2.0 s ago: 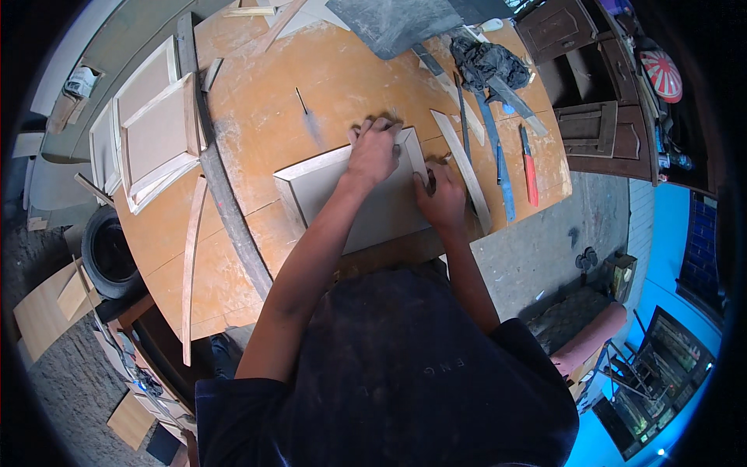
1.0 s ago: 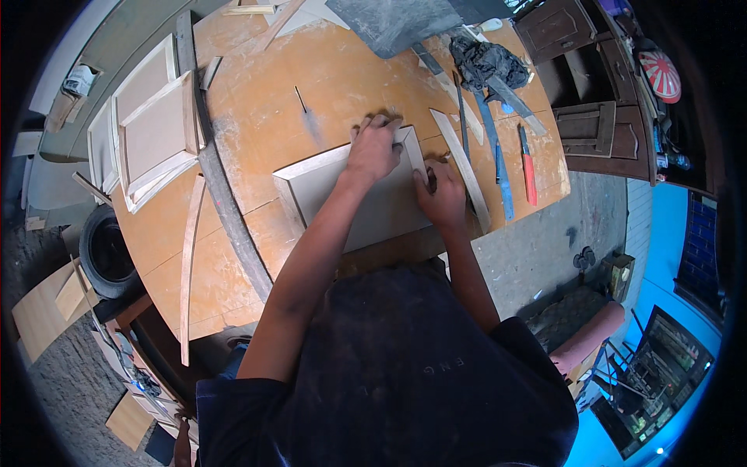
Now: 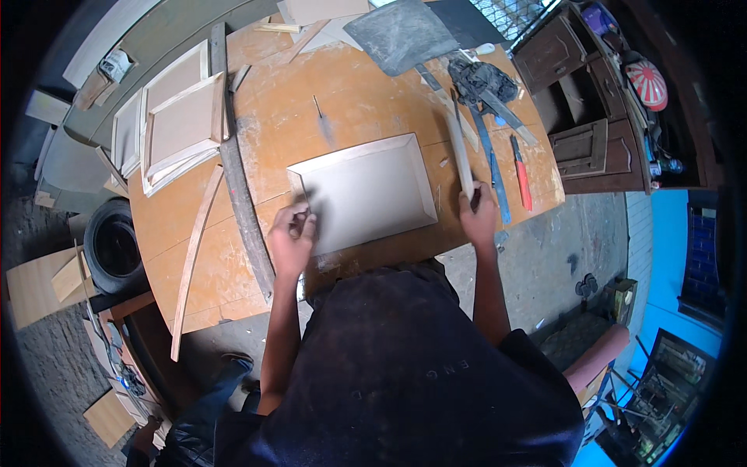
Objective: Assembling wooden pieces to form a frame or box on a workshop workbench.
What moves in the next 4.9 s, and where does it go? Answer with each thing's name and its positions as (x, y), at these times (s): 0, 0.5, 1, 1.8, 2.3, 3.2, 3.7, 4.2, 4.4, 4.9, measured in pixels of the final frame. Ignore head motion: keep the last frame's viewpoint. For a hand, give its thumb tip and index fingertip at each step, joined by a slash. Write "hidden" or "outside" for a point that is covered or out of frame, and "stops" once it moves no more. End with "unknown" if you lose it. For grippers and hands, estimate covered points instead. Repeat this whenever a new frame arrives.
long mitered wooden strip: (461, 155) (435, 183) (435, 182) (436, 190) (428, 186) (370, 236) (374, 237) stops
left hand: (314, 218)/(308, 205) (366, 235)/(366, 221) (366, 239)/(365, 223) (365, 240)/(364, 223) (333, 236)/(332, 223) (318, 263)/(305, 242) stops
right hand: (462, 194)/(472, 188) (421, 215)/(450, 203) (424, 214)/(448, 206) (426, 221)/(444, 211) (429, 217)/(445, 201) (386, 240)/(377, 229) (383, 239)/(376, 230) (424, 237)/(422, 206) (441, 237)/(432, 207) (439, 231)/(437, 200)

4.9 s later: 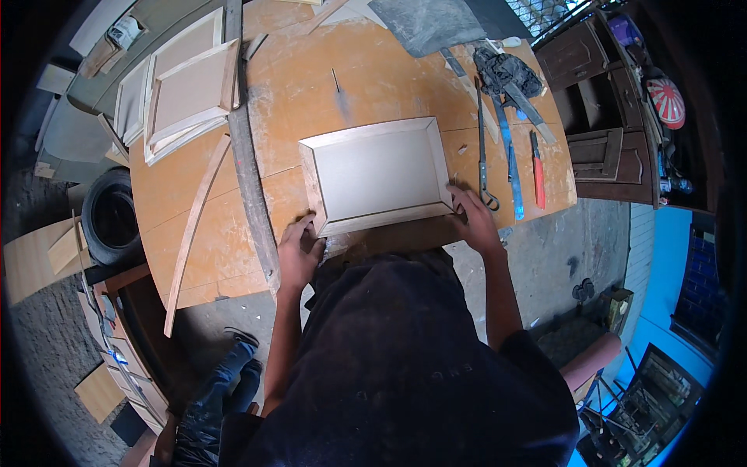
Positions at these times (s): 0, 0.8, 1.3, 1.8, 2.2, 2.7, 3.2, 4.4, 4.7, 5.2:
left hand: (322, 242)/(312, 215) (320, 242)/(313, 218) (319, 240)/(313, 217) (319, 241)/(313, 218) (320, 240)/(313, 218) (320, 241)/(312, 216) (314, 243)/(297, 218) (337, 251)/(293, 216) (330, 237)/(296, 209) (323, 191)/(298, 178)
right hand: (449, 219)/(450, 188) (444, 215)/(452, 188) (443, 215)/(451, 188) (443, 215)/(451, 187) (443, 216)/(452, 188) (443, 216)/(452, 186) (445, 219)/(457, 187) (438, 228)/(464, 192) (441, 214)/(463, 184) (433, 175)/(448, 167)

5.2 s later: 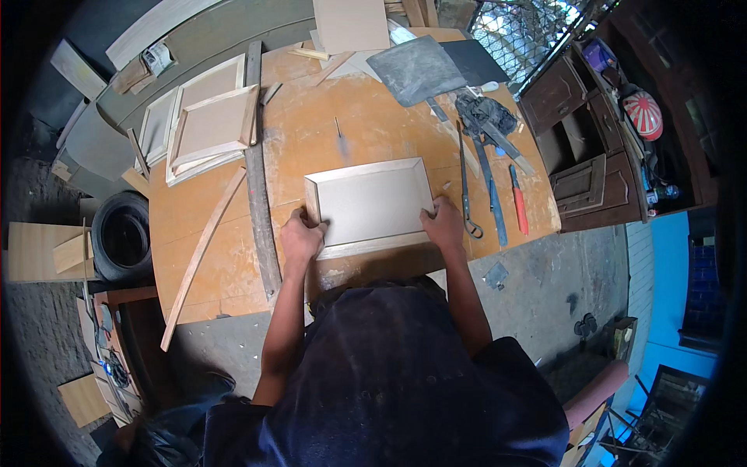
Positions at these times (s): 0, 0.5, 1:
long mitered wooden strip: (376, 244) (376, 244) (398, 175)
long mitered wooden strip: (364, 169) (364, 169) (340, 124)
short mitered wooden strip: (313, 212) (335, 200) (324, 154)
short mitered wooden strip: (426, 196) (391, 238) (426, 195)
left hand: (324, 225)/(302, 213) (336, 218)/(328, 206) (326, 173)/(320, 169)
right hand: (422, 212)/(436, 205) (411, 257)/(410, 238) (428, 227)/(433, 211)

